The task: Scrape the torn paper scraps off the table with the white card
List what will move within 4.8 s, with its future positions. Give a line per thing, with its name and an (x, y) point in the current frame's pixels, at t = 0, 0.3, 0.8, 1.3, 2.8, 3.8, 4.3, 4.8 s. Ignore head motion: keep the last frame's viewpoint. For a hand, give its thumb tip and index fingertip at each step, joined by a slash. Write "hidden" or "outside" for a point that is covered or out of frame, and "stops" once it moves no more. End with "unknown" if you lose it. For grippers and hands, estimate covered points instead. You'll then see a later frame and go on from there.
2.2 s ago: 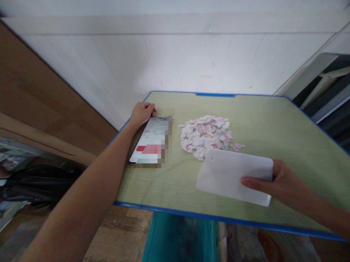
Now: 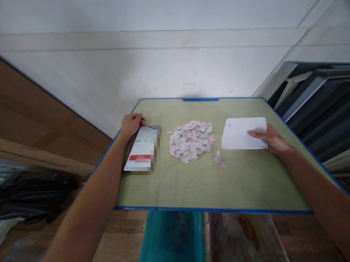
white plastic card: (244, 134) (247, 145) (238, 141) (235, 150) (231, 152) (219, 164) (217, 163) (214, 178)
pink paper scrap: (219, 160) (219, 160) (219, 160) (219, 160) (207, 176) (189, 188) (188, 190) (185, 208)
right hand: (247, 133)/(247, 131) (247, 141)/(247, 138) (242, 142)/(241, 138) (238, 150)/(236, 146) (233, 153)/(236, 151) (223, 170)/(220, 164) (221, 171)/(217, 166) (220, 180)/(219, 178)

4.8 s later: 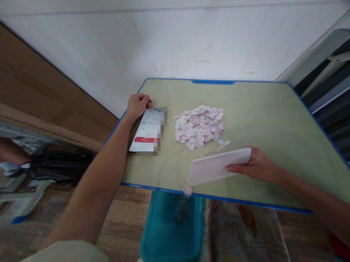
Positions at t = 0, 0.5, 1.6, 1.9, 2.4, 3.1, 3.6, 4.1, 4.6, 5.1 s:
white plastic card: (220, 167) (223, 170) (254, 126) (255, 136) (251, 154) (253, 160) (261, 115) (250, 127) (243, 127) (242, 126)
narrow white paper strip: (223, 146) (223, 146) (226, 154) (227, 165) (230, 191) (236, 206) hidden hidden hidden hidden
right hand: (226, 170)/(225, 167) (228, 172)/(229, 168) (255, 128)/(255, 122) (258, 136)/(257, 131) (258, 157)/(252, 150) (260, 160)/(254, 154) (261, 118)/(264, 114) (252, 128)/(254, 124) (243, 131)/(245, 126) (241, 131)/(242, 127)

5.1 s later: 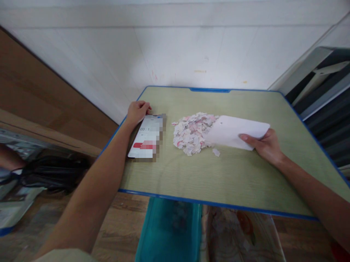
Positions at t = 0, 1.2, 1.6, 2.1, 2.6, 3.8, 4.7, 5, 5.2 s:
white plastic card: (237, 132) (246, 136) (244, 147) (245, 143) (245, 153) (244, 149) (245, 151) (245, 151) (237, 162)
small bunch of white paper scraps: hidden (214, 160) (213, 168) (213, 168) (213, 168) (218, 180) (219, 185) (221, 190) (221, 192)
right hand: (236, 138)/(238, 133) (245, 139)/(248, 135) (247, 148)/(246, 142) (246, 145)/(246, 141) (246, 151)/(244, 146) (246, 149)/(245, 145) (247, 153)/(245, 146) (248, 155)/(245, 147) (246, 165)/(241, 156)

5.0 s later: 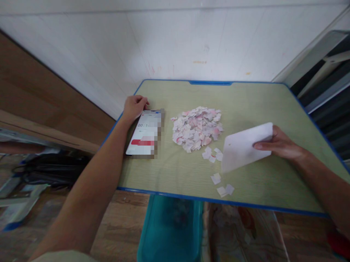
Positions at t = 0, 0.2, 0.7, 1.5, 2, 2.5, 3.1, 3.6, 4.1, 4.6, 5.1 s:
white plastic card: (247, 147) (239, 158) (249, 169) (246, 162) (242, 163) (249, 167) (250, 163) (245, 162) (244, 162) (252, 151) (255, 155)
small bunch of white paper scraps: (222, 187) (223, 189) (227, 193) (232, 198) (235, 200) (243, 204) (242, 199) hidden hidden hidden hidden
square white paper scrap: hidden hidden hidden (217, 187) (218, 184) (221, 196) (221, 196) (221, 196) (225, 190) (233, 180) (236, 187)
right hand: (251, 150)/(247, 142) (248, 161)/(244, 152) (257, 165)/(250, 157) (255, 165)/(248, 158) (252, 165)/(245, 158) (255, 165)/(250, 157) (257, 161)/(251, 154) (253, 164)/(248, 159) (253, 164)/(247, 157) (257, 152)/(255, 146) (259, 155)/(257, 151)

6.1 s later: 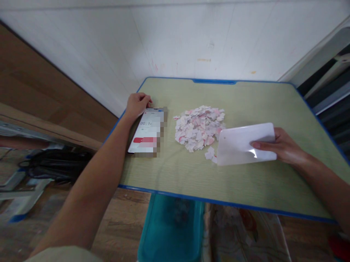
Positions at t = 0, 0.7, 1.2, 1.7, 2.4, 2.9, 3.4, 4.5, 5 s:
white plastic card: (247, 144) (232, 154) (221, 167) (229, 160) (241, 153) (246, 150) (244, 143) (242, 141) (244, 136)
red-edged paper scrap: hidden hidden hidden hidden (210, 179) (221, 184) stops
right hand: (249, 147)/(245, 140) (238, 159)/(233, 151) (227, 169)/(225, 168) (234, 161)/(230, 156) (242, 154)/(240, 148) (248, 151)/(246, 146) (246, 145)/(245, 141) (245, 142)/(244, 137) (246, 139)/(246, 132)

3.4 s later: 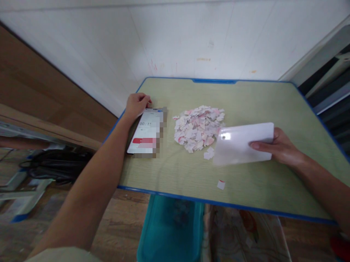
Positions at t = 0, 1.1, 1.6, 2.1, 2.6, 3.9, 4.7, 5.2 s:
white plastic card: (244, 143) (242, 141) (244, 136) (248, 140) (259, 141) (257, 143) (256, 135) (258, 135)
right hand: (246, 146)/(245, 142) (245, 142)/(244, 138) (246, 140)/(246, 133) (250, 143)/(252, 136) (260, 143)/(261, 135) (258, 142)/(259, 135) (257, 137)/(260, 133) (259, 136)/(263, 132)

